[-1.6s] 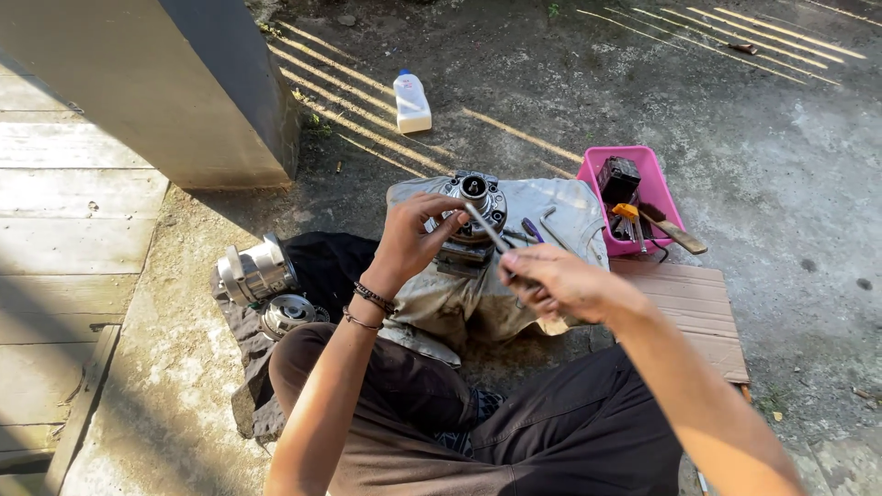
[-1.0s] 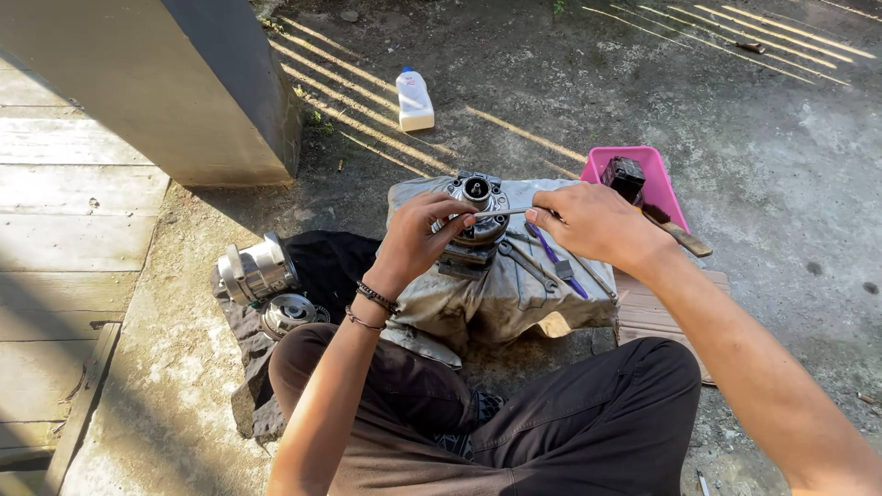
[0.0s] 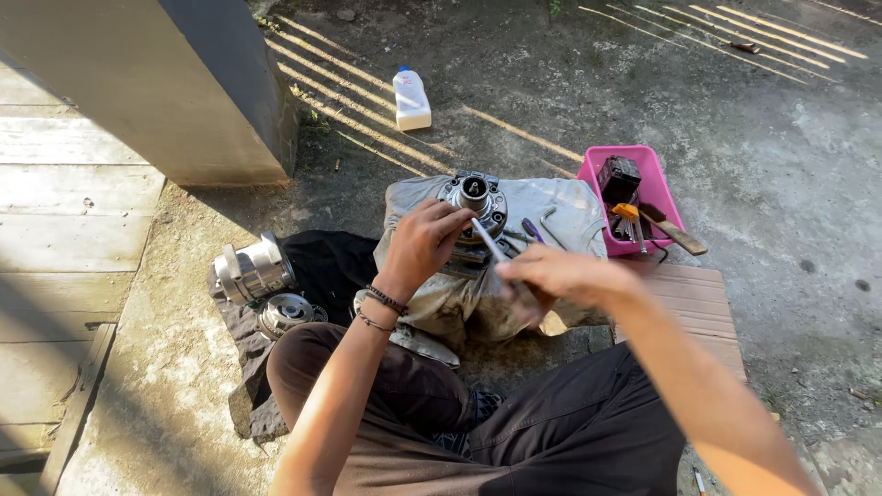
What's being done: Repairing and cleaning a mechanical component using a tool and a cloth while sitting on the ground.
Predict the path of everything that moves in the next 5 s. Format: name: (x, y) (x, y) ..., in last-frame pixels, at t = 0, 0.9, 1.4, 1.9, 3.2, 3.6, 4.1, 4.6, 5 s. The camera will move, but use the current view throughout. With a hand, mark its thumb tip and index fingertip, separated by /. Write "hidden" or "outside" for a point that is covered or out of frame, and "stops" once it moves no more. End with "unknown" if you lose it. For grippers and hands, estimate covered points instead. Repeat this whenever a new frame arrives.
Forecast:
long silver L-shaped wrench: (498, 252) (521, 221) (510, 194) (502, 193) (510, 206) (506, 197) (499, 194) (500, 193) (480, 276)
right hand: (498, 266)/(509, 299) (542, 228)/(547, 226) (526, 193)/(532, 186) (518, 188)/(521, 187) (526, 210)/(529, 203) (527, 197)/(531, 190) (519, 186)/(521, 184) (515, 188)/(517, 188) (473, 302)/(463, 316)

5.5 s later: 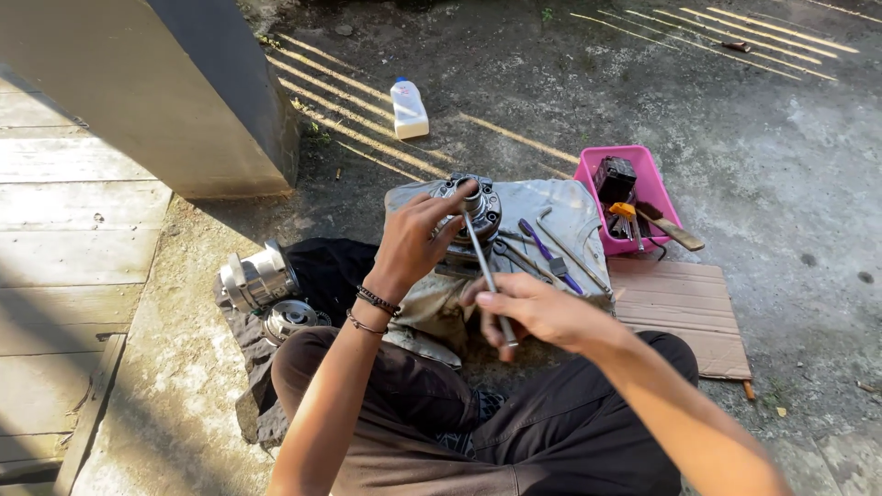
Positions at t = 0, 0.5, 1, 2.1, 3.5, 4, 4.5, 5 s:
long silver L-shaped wrench: (487, 273) (509, 203) (502, 189) (460, 279) (495, 184) (511, 199) (439, 271) (492, 257)
left hand: (460, 214)/(473, 183) (462, 214)/(464, 211) (462, 214)/(464, 211) (457, 220)/(469, 203) (463, 216)/(468, 214) (467, 217)/(465, 226) (461, 227)/(464, 221) (456, 214)/(468, 210)
right hand: (481, 297)/(469, 305) (534, 203)/(533, 201) (528, 183)/(528, 183) (446, 308)/(438, 296) (522, 162)/(513, 165) (549, 196)/(542, 202) (409, 290)/(411, 311) (504, 288)/(497, 281)

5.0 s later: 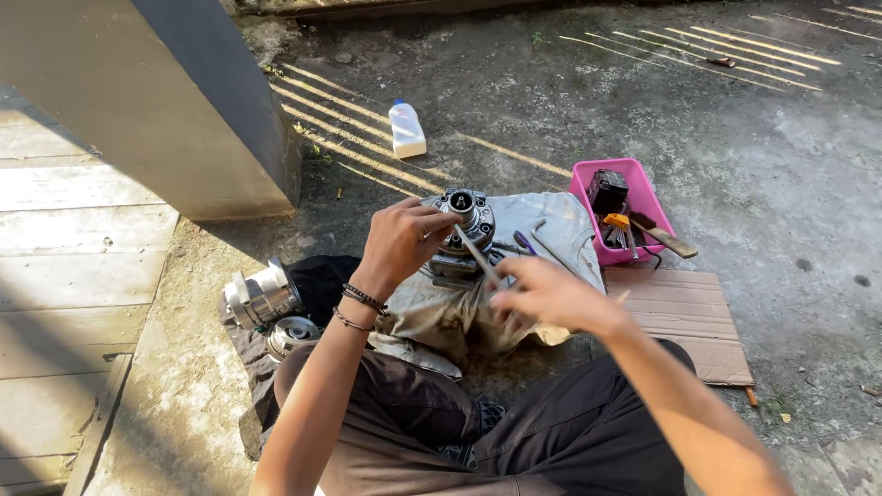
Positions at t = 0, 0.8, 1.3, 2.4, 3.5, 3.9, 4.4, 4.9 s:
long silver L-shaped wrench: (484, 265) (499, 202) (492, 198) (433, 278) (506, 209) (492, 197) (487, 197) (500, 254)
right hand: (496, 294)/(490, 288) (523, 196)/(524, 196) (510, 182)/(507, 178) (407, 299)/(399, 305) (529, 208)/(530, 206) (514, 187)/(513, 185) (506, 181)/(506, 181) (523, 285)/(530, 283)

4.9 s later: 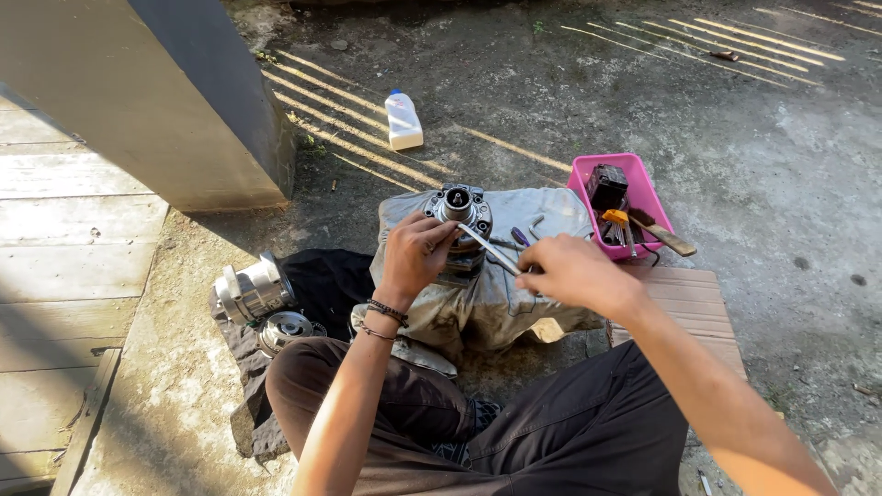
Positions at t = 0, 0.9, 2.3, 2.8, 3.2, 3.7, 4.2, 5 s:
long silver L-shaped wrench: (496, 254) (454, 286) (437, 287) (460, 288) (503, 219) (496, 202) (486, 199) (422, 283)
right hand: (519, 285)/(526, 283) (439, 314)/(439, 309) (420, 306)/(414, 314) (450, 315)/(442, 317) (528, 220)/(529, 215) (516, 196)/(518, 194) (503, 189)/(505, 190) (407, 298)/(410, 300)

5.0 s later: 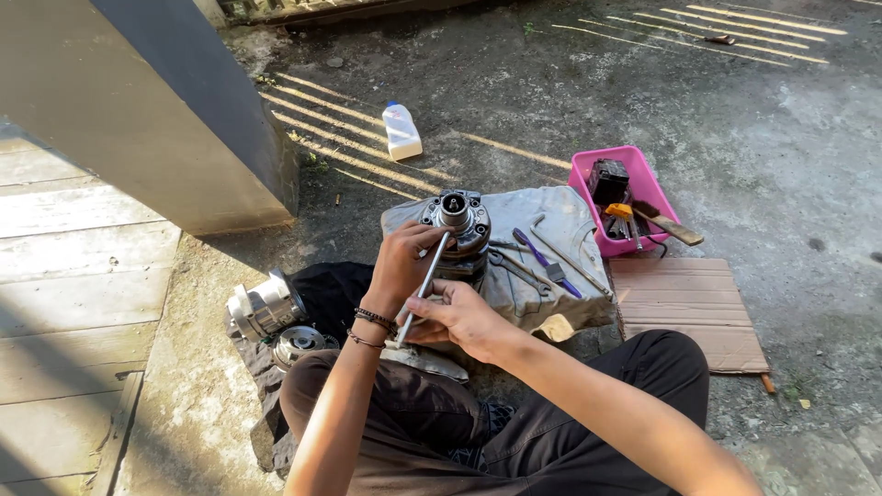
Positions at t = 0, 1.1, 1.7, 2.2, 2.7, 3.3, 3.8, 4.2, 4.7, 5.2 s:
long silver L-shaped wrench: (423, 287) (492, 207) (481, 200) (496, 242) (418, 285) (499, 223) (484, 202) (474, 197) (478, 278) (446, 292)
right hand: (408, 302)/(412, 304) (516, 199)/(515, 200) (499, 189)/(499, 189) (523, 255)/(520, 254) (401, 310)/(396, 311) (527, 223)/(523, 222) (510, 189)/(507, 191) (497, 182)/(493, 182) (485, 303)/(485, 300) (436, 323)/(436, 318)

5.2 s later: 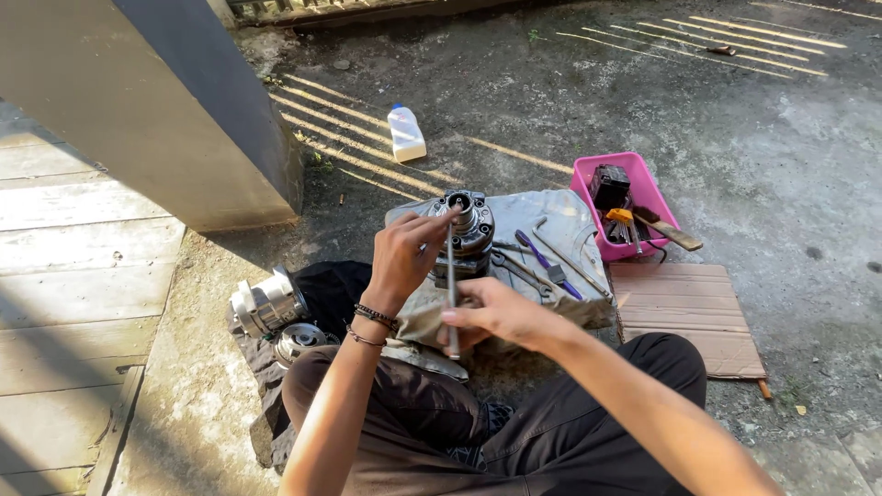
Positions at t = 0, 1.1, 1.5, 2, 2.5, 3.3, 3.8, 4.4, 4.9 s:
long silver L-shaped wrench: (452, 287) (495, 201) (435, 285) (483, 264) (499, 210) (483, 193) (465, 292) (473, 279) (504, 214)
left hand: (439, 224)/(458, 209) (452, 229)/(456, 221) (450, 235)/(456, 227) (443, 226)/(455, 221) (448, 226)/(453, 222) (454, 230)/(457, 227) (446, 240)/(452, 236) (446, 220)/(457, 214) (453, 229)/(458, 223)
right hand: (442, 317)/(442, 312) (519, 192)/(516, 194) (415, 305)/(414, 317) (499, 297)/(494, 284) (524, 207)/(522, 204) (500, 182)/(499, 181) (457, 317)/(457, 323) (473, 308)/(469, 312) (531, 211)/(528, 210)

